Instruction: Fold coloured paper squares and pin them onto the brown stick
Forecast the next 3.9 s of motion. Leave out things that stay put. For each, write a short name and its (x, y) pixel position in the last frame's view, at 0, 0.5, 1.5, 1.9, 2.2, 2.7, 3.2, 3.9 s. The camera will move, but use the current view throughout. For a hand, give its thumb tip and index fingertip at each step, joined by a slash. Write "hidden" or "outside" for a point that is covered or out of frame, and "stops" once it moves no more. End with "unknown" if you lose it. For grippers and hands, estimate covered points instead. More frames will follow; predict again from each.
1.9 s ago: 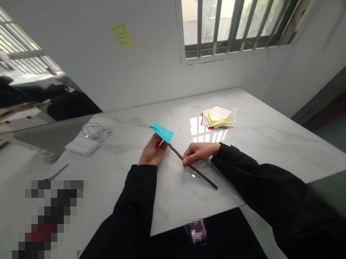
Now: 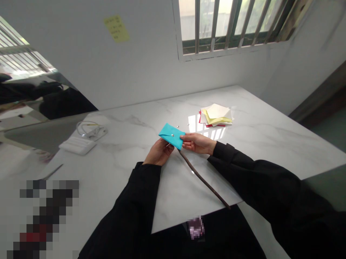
small metal pin: (172, 135) (173, 136) (179, 135) (176, 139) (176, 139) (177, 140) (178, 142) (180, 152)
left hand: (172, 135)/(171, 136) (173, 136)/(170, 137) (175, 137)/(174, 133) (177, 139)/(174, 135) (177, 139)/(174, 135) (178, 140)/(176, 135) (180, 140)/(177, 136) (175, 138)/(171, 136)
right hand: (179, 138)/(179, 137) (179, 137)/(181, 136) (183, 129)/(183, 132) (180, 133)/(180, 132) (182, 130)/(182, 125) (178, 140)/(178, 139) (178, 142)/(180, 141) (180, 155)/(181, 153)

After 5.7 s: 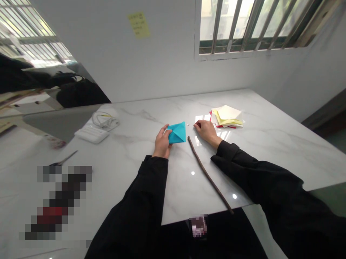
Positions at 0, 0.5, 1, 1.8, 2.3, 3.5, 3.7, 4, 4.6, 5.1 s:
blue paper square: (177, 133) (179, 134) (183, 135) (188, 130) (190, 127) (189, 126) (189, 126) (186, 127) (180, 128) (182, 126)
left hand: (173, 130)/(170, 124) (174, 129)/(172, 124) (179, 134)/(173, 122) (185, 136)/(179, 127) (183, 138)/(178, 124) (178, 132)/(177, 130) (179, 133)/(178, 129) (176, 134)/(178, 130) (175, 137)/(172, 123) (178, 135)/(170, 120)
right hand: (195, 125)/(195, 126) (197, 122)/(194, 123) (184, 136)/(180, 127) (197, 121)/(193, 123) (190, 128)/(190, 118) (195, 125)/(195, 113) (195, 125)/(195, 113) (194, 127)/(195, 114) (192, 131)/(184, 125) (191, 130)/(188, 118)

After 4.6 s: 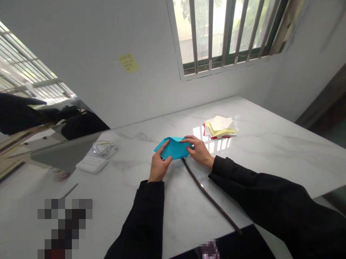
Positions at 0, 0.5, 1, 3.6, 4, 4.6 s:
blue paper square: (174, 148) (176, 146) (173, 145) (122, 175) stops
cream-white paper square: (221, 123) (221, 123) (221, 123) (221, 123) (220, 120) (204, 115)
left hand: (172, 156)/(169, 141) (175, 154)/(166, 139) (165, 149)/(159, 145) unknown
right hand: (189, 147)/(180, 142) (188, 145)/(183, 135) (185, 145)/(182, 139) (187, 146)/(182, 147) (213, 130)/(215, 122) (214, 120)/(208, 119)

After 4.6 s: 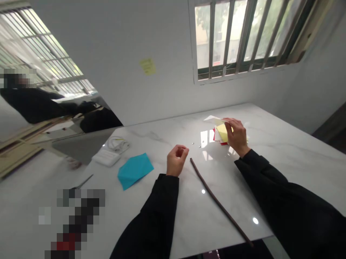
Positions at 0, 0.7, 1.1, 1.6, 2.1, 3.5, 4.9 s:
cream-white paper square: (216, 119) (191, 145) (193, 147) (192, 149) (194, 150) (194, 154) (194, 154)
left hand: (188, 148)/(185, 150) (187, 149)/(183, 148) (189, 151)/(185, 146) (189, 151)/(185, 144) (191, 152)/(186, 145) stops
right hand: (226, 124)/(220, 123) (199, 146)/(199, 144) (209, 135)/(195, 141) (198, 145)/(194, 148) (196, 150)/(194, 148) (194, 152)/(192, 153) (195, 153)/(193, 153)

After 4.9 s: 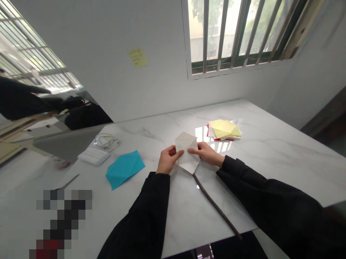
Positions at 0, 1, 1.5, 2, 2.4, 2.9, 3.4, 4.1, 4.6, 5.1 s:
cream-white paper square: (187, 151) (193, 142) (193, 140) (190, 143) (189, 144) (181, 141) (179, 141) stops
left hand: (185, 152)/(183, 147) (188, 154)/(185, 149) (187, 151)/(183, 147) (193, 157)/(189, 147) (192, 157)/(190, 149) (184, 150)/(181, 143) (182, 148)/(179, 144) (181, 147)/(179, 143) (178, 145)/(168, 134) (173, 142)/(174, 138)
right hand: (188, 151)/(186, 151) (193, 142)/(192, 142) (192, 144)/(191, 143) (190, 148)/(188, 147) (189, 149)/(187, 148) (191, 146)/(193, 151) (189, 147)/(192, 154) (189, 149)/(190, 149) (188, 150)/(189, 148) (187, 150)/(188, 146)

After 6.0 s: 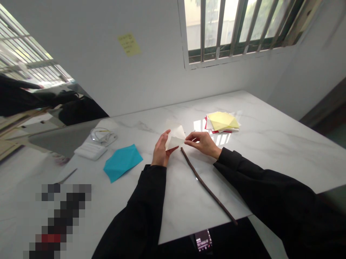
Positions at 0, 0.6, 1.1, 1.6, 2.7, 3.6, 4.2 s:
cream-white paper square: (175, 137) (174, 134) (173, 131) (178, 135) (180, 142) (182, 143) (189, 134)
left hand: (169, 134)/(170, 130) (178, 140)/(170, 129) (179, 141)/(159, 125) (179, 140)/(164, 128) (181, 142)/(178, 138) (183, 142)/(181, 139) (179, 145)/(176, 138)
right hand: (184, 142)/(186, 142) (185, 140)/(186, 141) (185, 140)/(186, 135) (186, 135)/(186, 138) (184, 141)/(188, 142) (183, 146)/(183, 148) (189, 136)/(188, 135)

